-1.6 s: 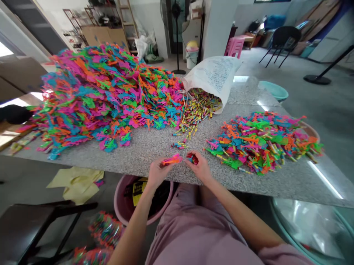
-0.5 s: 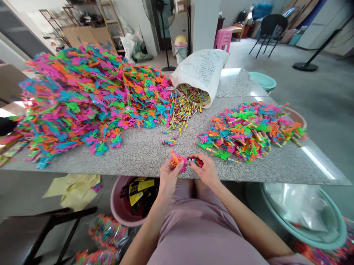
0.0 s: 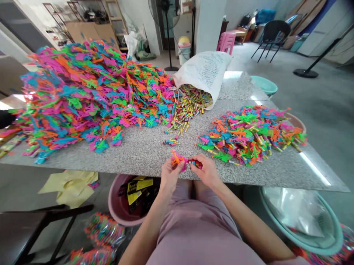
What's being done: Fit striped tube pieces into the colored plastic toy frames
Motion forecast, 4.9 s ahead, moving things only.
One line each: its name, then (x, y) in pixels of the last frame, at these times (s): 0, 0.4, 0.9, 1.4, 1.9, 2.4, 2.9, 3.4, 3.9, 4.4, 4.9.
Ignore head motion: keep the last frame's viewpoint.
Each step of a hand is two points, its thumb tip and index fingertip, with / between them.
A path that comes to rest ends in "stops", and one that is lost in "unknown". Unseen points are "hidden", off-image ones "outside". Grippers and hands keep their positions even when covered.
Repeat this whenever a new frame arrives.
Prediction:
pink and orange toy frame: (179, 160) (185, 149) hidden hidden hidden hidden hidden hidden hidden hidden hidden
green and blue toy frame: (100, 146) (100, 146) (100, 146) (148, 149) (151, 148) (180, 152) (186, 151) (211, 139) hidden hidden hidden
pink and blue toy frame: hidden hidden hidden hidden hidden (144, 152) (144, 152) (144, 152) (173, 153) (184, 159) (186, 160)
bunch of striped tubes: (196, 163) (225, 149) (203, 156) (181, 164) (186, 164) (200, 157) (205, 158) (227, 147) (226, 147) (204, 155) (204, 164)
left hand: (186, 162)/(184, 162) (193, 149)/(190, 149) (130, 136)/(120, 132) (147, 151)/(142, 145) (156, 150)/(152, 148) (180, 155)/(179, 154) (186, 155)/(183, 153) (189, 154)/(182, 147) (173, 150)/(172, 150) (188, 157)/(187, 155) (190, 158)/(188, 157)
right hand: (191, 165)/(188, 162) (212, 151)/(211, 146) (256, 122)/(259, 122) (175, 157)/(176, 156) (179, 158)/(178, 157) (193, 155)/(190, 153) (198, 157)/(193, 155) (223, 142)/(221, 140) (225, 138)/(224, 136) (202, 149)/(201, 146) (196, 162)/(194, 159)

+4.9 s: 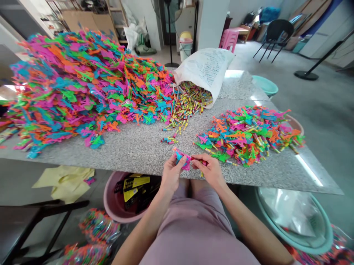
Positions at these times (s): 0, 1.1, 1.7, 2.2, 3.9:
green and blue toy frame: (95, 141) (124, 151) (154, 160) (180, 161) hidden
bunch of striped tubes: (201, 163) (202, 150) (184, 170) (190, 166) (182, 159)
left hand: (187, 158)/(186, 156) (126, 150)/(120, 147) (157, 156)/(155, 155) (178, 154)/(177, 153) (114, 147)/(109, 144)
right hand: (193, 161)/(191, 159) (201, 138)/(201, 141) (176, 164)/(177, 161) (186, 161)/(184, 160) (179, 158)/(179, 151)

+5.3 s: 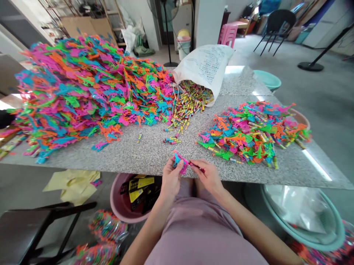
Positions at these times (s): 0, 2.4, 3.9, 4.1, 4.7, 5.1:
pink and blue toy frame: (100, 146) (123, 163) (194, 173) (195, 174) (196, 174) hidden
bunch of striped tubes: (197, 167) hidden (213, 183) (215, 184) (207, 184) (270, 134)
left hand: (184, 161)/(180, 158) (129, 164)/(120, 161) (196, 174)/(195, 172) (199, 175)/(196, 172) (200, 176)/(196, 174) (196, 200)/(198, 196)
right hand: (192, 167)/(187, 162) (125, 133)/(130, 128) (207, 180)/(204, 175) (208, 182)/(206, 177) (206, 187)/(201, 181) (260, 134)/(261, 129)

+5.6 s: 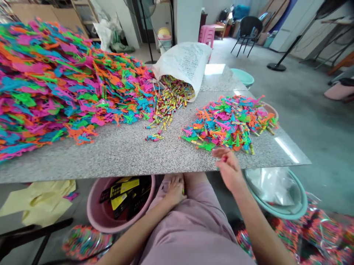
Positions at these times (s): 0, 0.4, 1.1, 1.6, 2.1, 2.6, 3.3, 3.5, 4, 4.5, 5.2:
orange and blue toy frame: (82, 134) (82, 134) hidden hidden (89, 141) (158, 161) (159, 159) (161, 159) hidden hidden hidden
pink and orange toy frame: hidden hidden hidden hidden (114, 153) (114, 153) (114, 153) (114, 153) (113, 152) (154, 156) (164, 165)
green and pink toy frame: hidden hidden hidden (103, 139) (116, 136) stops
bunch of striped tubes: (224, 158) (178, 165) (173, 155) (174, 156) (177, 152) (179, 157) (180, 159) (179, 160) (179, 161) (178, 161) (180, 158)
left hand: (185, 197)/(185, 186) (173, 175)/(164, 152) (96, 126)/(71, 124) (114, 146)/(102, 137) (97, 138)/(92, 133) (157, 157)/(153, 155) (160, 157)/(155, 154) (162, 157)/(157, 155) (123, 152)/(112, 150) (145, 161)/(149, 157) (165, 166)/(162, 162)
right hand: (216, 159)/(215, 152) (178, 166)/(175, 164) (172, 156)/(171, 151) (173, 157)/(172, 152) (174, 154)/(175, 149) (171, 159)/(168, 154) (175, 160)/(169, 155) (172, 161)/(166, 157) (196, 143)/(194, 133) (173, 151)/(172, 154) (178, 160)/(175, 157)

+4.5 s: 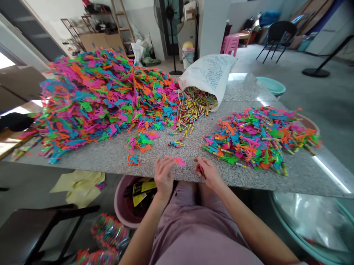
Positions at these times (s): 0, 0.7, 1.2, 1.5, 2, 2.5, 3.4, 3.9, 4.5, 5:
pink and orange toy frame: (179, 162) (186, 172) (197, 167) (201, 168) (202, 162) hidden hidden hidden hidden hidden
bunch of striped tubes: (201, 169) (202, 167) (212, 172) (219, 175) (217, 170) hidden hidden hidden hidden hidden
bunch of striped tubes: (176, 144) (176, 144) (176, 144) (176, 144) (176, 144) (177, 144) (175, 145) (183, 146) (178, 144) (174, 141)
left hand: (170, 166)/(174, 162) (188, 173)/(184, 168) (200, 172)/(198, 166) (203, 170)/(201, 167) (208, 166)/(205, 159) (177, 148)/(174, 141) (172, 144)/(174, 141) (170, 135)/(169, 131) (167, 137)/(167, 135) (172, 141)/(173, 139)
right hand: (196, 159)/(195, 162) (200, 169)/(197, 165) (208, 173)/(207, 169) (213, 174)/(210, 169) (217, 166)/(216, 163) (194, 147)/(188, 140) (176, 151)/(173, 148) (182, 145)/(181, 142) (183, 135)/(182, 131) (176, 144)/(174, 139)

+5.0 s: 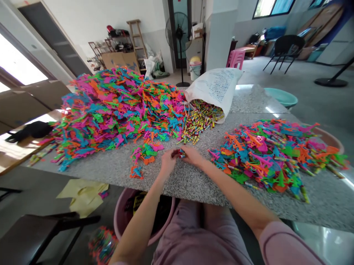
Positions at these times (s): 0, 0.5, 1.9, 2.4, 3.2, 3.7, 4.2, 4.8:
orange and blue toy frame: (137, 172) (137, 172) (186, 184) (213, 193) (221, 184) hidden hidden hidden
orange and blue toy frame: hidden hidden hidden hidden hidden hidden (169, 174) (192, 183)
bunch of striped tubes: (180, 154) hidden (221, 190) (239, 197) (241, 192) (289, 141) (196, 176) (207, 177)
left hand: (177, 154)/(178, 152) (189, 163)/(188, 155) (190, 183)/(187, 176) (219, 194)/(215, 185) (221, 183)/(214, 173) (159, 157)/(151, 153) (171, 177)/(168, 169) (200, 190)/(198, 188)
right hand: (182, 157)/(180, 152) (184, 163)/(183, 157) (213, 189)/(209, 181) (227, 197)/(229, 191) (240, 186)/(235, 178) (268, 139)/(269, 136) (189, 176)/(190, 176) (200, 178)/(200, 175)

